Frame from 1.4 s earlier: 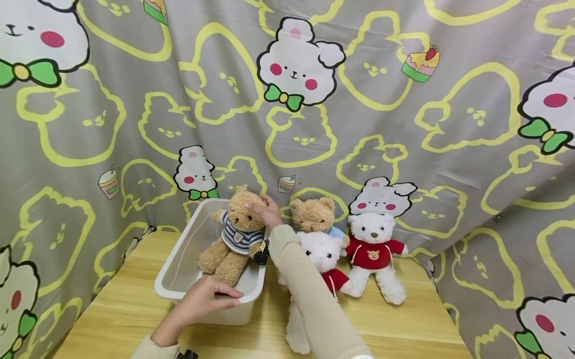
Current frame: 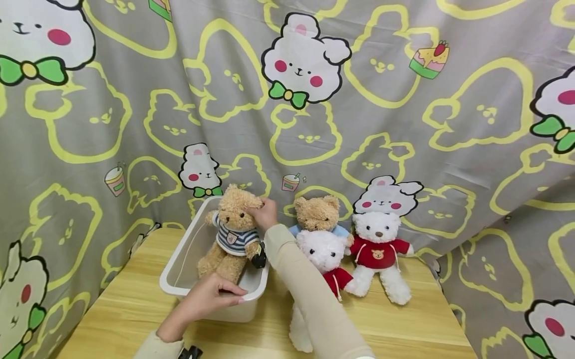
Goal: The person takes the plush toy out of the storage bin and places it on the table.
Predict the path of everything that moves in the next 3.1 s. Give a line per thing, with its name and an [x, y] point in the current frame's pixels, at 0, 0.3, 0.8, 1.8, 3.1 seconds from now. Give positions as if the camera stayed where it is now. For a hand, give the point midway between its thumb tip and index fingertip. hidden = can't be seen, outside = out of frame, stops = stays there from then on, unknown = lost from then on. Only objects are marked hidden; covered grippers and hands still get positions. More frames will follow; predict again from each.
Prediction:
brown teddy bear in striped shirt: [234, 237] [237, 228] [251, 211] [339, 208] [394, 310]
right hand: [245, 208] [251, 198] [272, 182] [377, 172] [411, 264]

